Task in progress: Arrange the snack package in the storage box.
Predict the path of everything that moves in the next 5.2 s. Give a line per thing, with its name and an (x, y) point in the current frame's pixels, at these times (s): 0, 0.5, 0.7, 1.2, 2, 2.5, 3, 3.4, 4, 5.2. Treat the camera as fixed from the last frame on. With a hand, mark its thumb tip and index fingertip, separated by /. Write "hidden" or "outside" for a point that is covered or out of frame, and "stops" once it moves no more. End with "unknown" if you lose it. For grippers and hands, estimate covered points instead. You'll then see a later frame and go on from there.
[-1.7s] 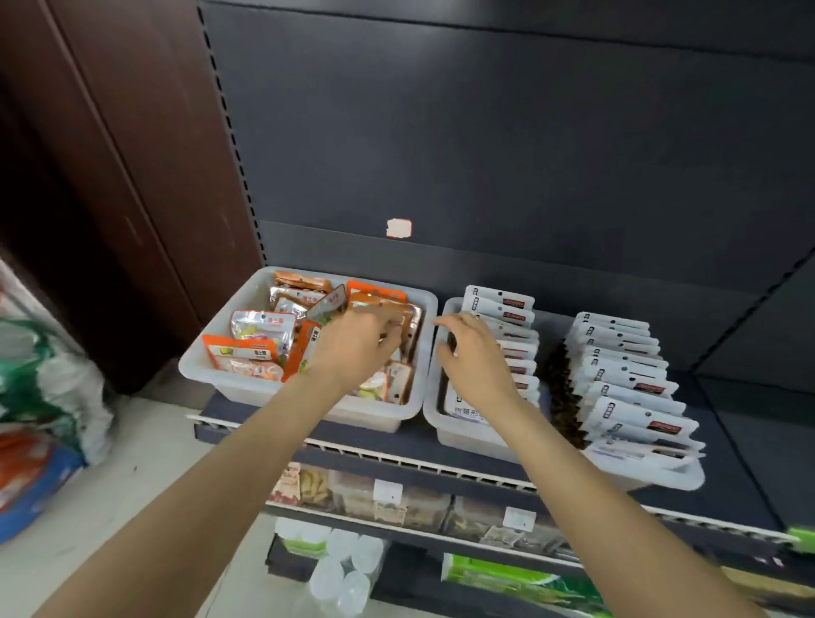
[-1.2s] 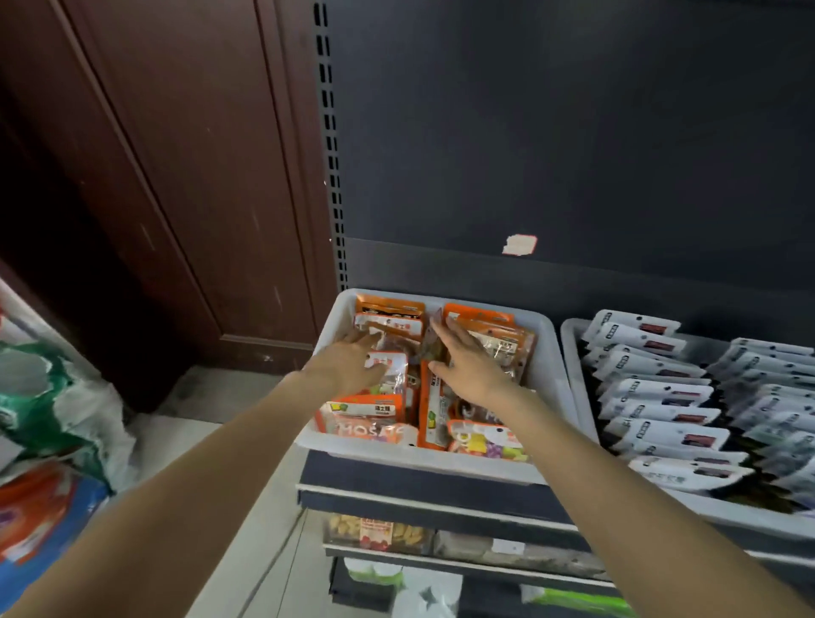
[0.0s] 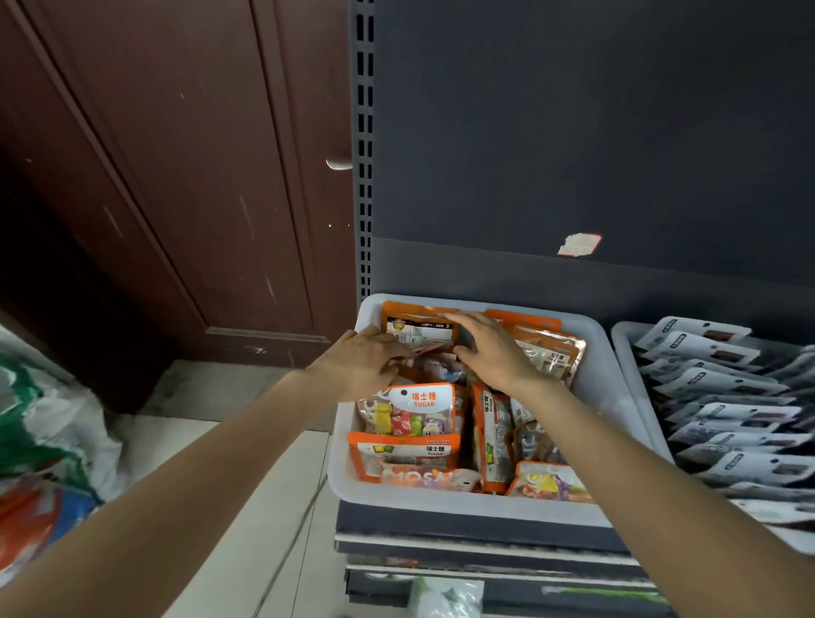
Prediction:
brown stone-candy packet: (424, 352) (429, 346) (432, 349) (437, 341) (433, 351) (422, 356) (428, 355) (399, 314) (398, 307) (458, 344)
brown candy packet with orange back: (419, 326) (415, 326) (414, 329) (421, 326) (420, 316) (420, 316) (420, 316) (438, 320) (444, 317) hidden
left hand: (396, 362)/(415, 347) (377, 355)/(407, 350) (373, 360)/(407, 357) (380, 342)/(406, 351) (394, 349)/(402, 346) (394, 346)/(402, 318) (396, 332)/(396, 326) (361, 283)/(372, 283) (349, 270)/(362, 271) (436, 318)/(451, 309)
right hand: (455, 346)/(445, 309) (443, 325)/(444, 302) (448, 320)/(445, 318) (456, 323)/(451, 323) (440, 328)/(444, 324) (427, 374)/(424, 332) (442, 343)/(442, 321) (454, 315)/(454, 293) (478, 305)/(486, 313) (474, 321)/(473, 310)

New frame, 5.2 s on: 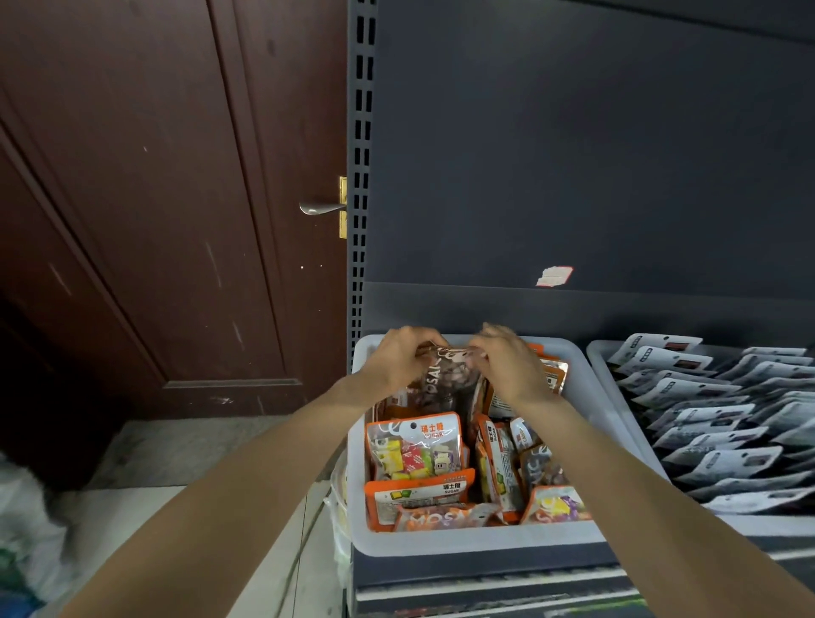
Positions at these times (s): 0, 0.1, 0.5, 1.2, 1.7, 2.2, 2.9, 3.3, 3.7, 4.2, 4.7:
brown stone-candy packet: (448, 376) (454, 365) (469, 361) (476, 360) (455, 373) (465, 376) hidden hidden hidden hidden hidden
brown stone-candy packet: (421, 402) (421, 402) (421, 402) (434, 403) (455, 422) (467, 403) (477, 395) (469, 392) (472, 376) (471, 376) hidden
brown candy packet with orange back: hidden hidden hidden hidden hidden hidden hidden hidden (458, 399) (446, 393) (472, 368)
left hand: (434, 354)/(447, 344) (427, 357)/(430, 340) (408, 392)/(406, 354) (405, 388)/(413, 387) (408, 421)/(415, 414) (424, 379)/(427, 369) (451, 359)/(450, 351) (422, 370)/(433, 352) (426, 394)/(430, 382) (428, 412)/(428, 384) (446, 434)/(430, 384)
right hand: (470, 354)/(466, 344) (479, 344)/(480, 351) (499, 351)/(499, 356) (510, 353)/(506, 361) (473, 352)/(469, 351) (467, 364)/(461, 362) (476, 359)/(466, 354) (474, 366)/(471, 364) (486, 354)/(476, 349) (459, 394)/(451, 364) (496, 349)/(492, 342)

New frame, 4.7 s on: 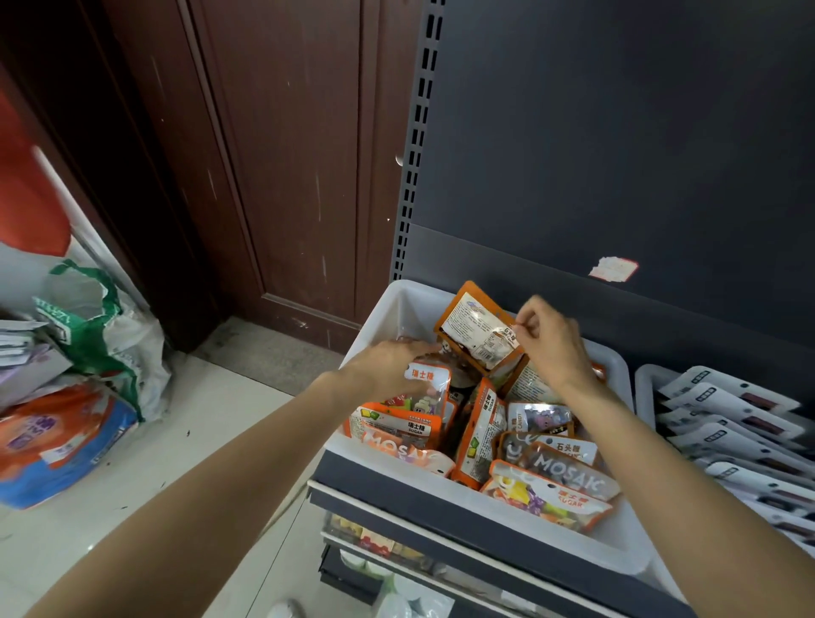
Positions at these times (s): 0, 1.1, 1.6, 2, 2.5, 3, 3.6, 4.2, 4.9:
brown candy packet with orange back: (480, 331) (469, 344) (465, 346) (482, 349) (482, 349) hidden hidden hidden hidden
brown stone-candy packet: (540, 419) (540, 419) (519, 411) (504, 405) (455, 364) (458, 345) (464, 343) (465, 346) (470, 348)
orange and silver Swiss-candy packet: (420, 387) (416, 388) (413, 394) (416, 391) (410, 410) (411, 410) (428, 402) hidden hidden
left hand: (436, 386)/(441, 339) (417, 400)/(421, 364) (427, 413)/(429, 372) (416, 411)/(424, 368) (399, 421)/(417, 393) (422, 363)/(403, 380) (446, 387)/(417, 324) (444, 387)/(422, 338) (447, 384)/(418, 347)
right hand: (517, 325)/(516, 317) (488, 324)/(486, 318) (451, 365)/(465, 323) (497, 414)/(497, 365) (459, 404)/(463, 347) (488, 342)/(490, 335) (498, 357)/(499, 313) (498, 342)/(495, 343) (502, 349)/(504, 346)

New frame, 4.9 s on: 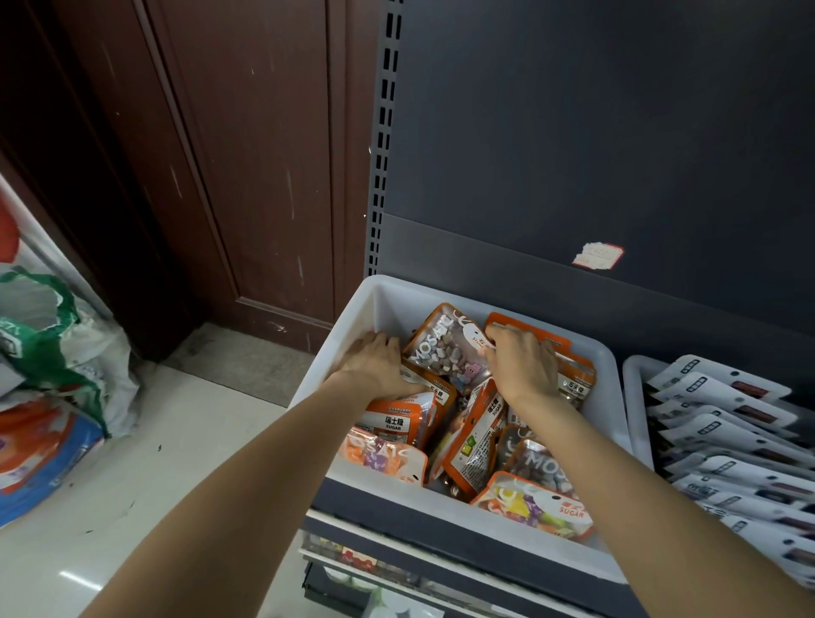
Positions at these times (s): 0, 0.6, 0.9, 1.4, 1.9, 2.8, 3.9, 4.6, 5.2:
brown stone-candy packet: (451, 345) (459, 335) (457, 341) (448, 349) (436, 362) (436, 362) hidden hidden hidden
orange fruit-candy packet: hidden (404, 328) (384, 303) (371, 295) (447, 306) (472, 332) (520, 374) (551, 380) (551, 380)
brown candy packet with orange back: (430, 389) (430, 389) (430, 389) (430, 389) (419, 362) (401, 321) (453, 344) (432, 353) (417, 345)
left hand: (428, 385)/(396, 346) (382, 333)/(385, 326) (365, 305)/(358, 287) (373, 296)/(364, 278) (439, 345)/(446, 321) (373, 297)/(386, 293) (447, 318)/(460, 311) (411, 343)/(425, 296) (380, 309)/(393, 302)
right hand: (484, 345)/(487, 342) (493, 342)/(496, 340) (493, 347)/(495, 341) (484, 352)/(473, 328) (447, 299)/(435, 312) (501, 307)/(501, 294) (521, 403)/(521, 346) (455, 342)/(446, 327) (464, 321)/(457, 308)

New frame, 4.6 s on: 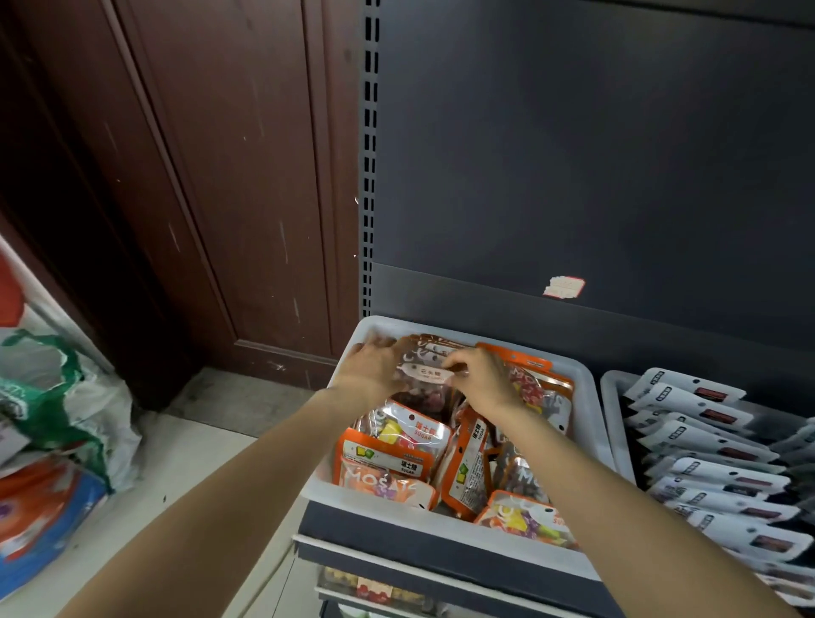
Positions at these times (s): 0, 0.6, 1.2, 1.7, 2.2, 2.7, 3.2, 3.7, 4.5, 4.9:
brown candy packet with orange back: (427, 384) (412, 376) (410, 383) (413, 373) (411, 379) (409, 373) stops
orange Swiss-candy packet: hidden hidden hidden hidden hidden (401, 449) (412, 431) (399, 439) (418, 388) (392, 397)
orange and silver Swiss-candy packet: (407, 431) (407, 431) (407, 431) (414, 433) (411, 437) (406, 464) (402, 463) (382, 463) (387, 457) (387, 457)
left hand: (407, 377)/(415, 333) (376, 348)/(387, 340) (375, 358)/(384, 352) (407, 415)/(404, 386) (408, 443)/(396, 399) (378, 459)/(387, 429) (371, 456)/(395, 415) (337, 506)/(374, 458) (360, 423)/(377, 405) (355, 426)/(374, 412)
right hand: (446, 373)/(437, 359) (453, 352)/(446, 341) (422, 381)/(423, 349) (434, 405)/(438, 348) (435, 431)/(440, 369) (430, 435)/(425, 407) (430, 434)/(425, 418) (415, 436)/(406, 419) (460, 385)/(456, 366) (411, 400)/(411, 373)

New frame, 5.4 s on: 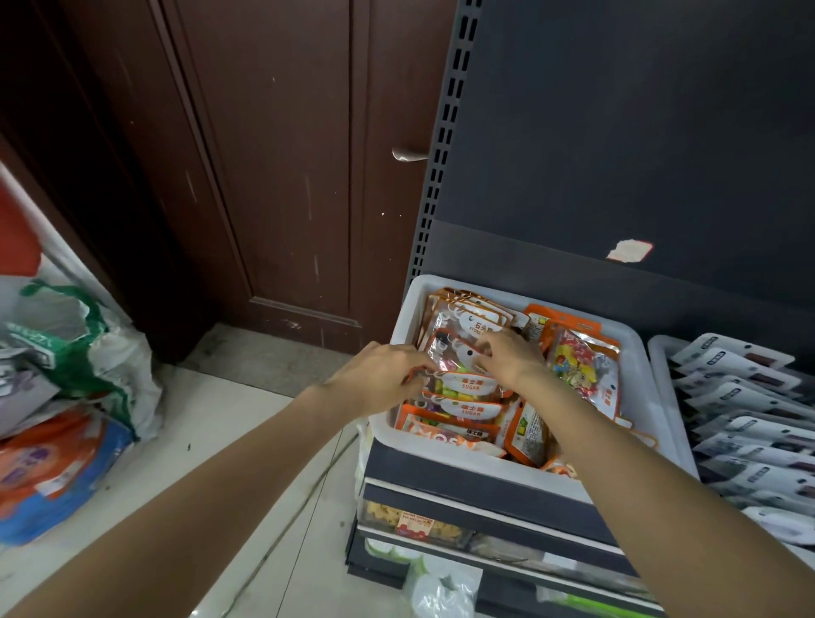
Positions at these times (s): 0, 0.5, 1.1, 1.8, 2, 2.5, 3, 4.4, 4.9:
orange Swiss-candy packet: (456, 353) (452, 377) (457, 355) stops
orange Swiss-candy packet: (446, 423) (446, 423) (452, 419) (460, 397) (498, 378) (451, 400) (461, 415) (515, 412) (515, 412)
brown stone-candy packet: hidden hidden hidden hidden hidden hidden (560, 382) (583, 388) (553, 371)
left hand: (426, 378)/(438, 362) (428, 387)/(438, 354) (418, 396)/(421, 393) (429, 373)/(438, 344) (448, 402)/(460, 353) (423, 370)/(441, 352) (449, 385)/(455, 356) (513, 390)/(520, 355) (483, 344)/(476, 295)
right hand: (473, 354)/(472, 347) (468, 371)/(454, 368) (480, 430)/(487, 375) (497, 383)/(504, 391) (508, 369)/(510, 375) (490, 372)/(481, 365) (548, 381)/(534, 359) (615, 349)/(614, 352) (571, 333)/(567, 309)

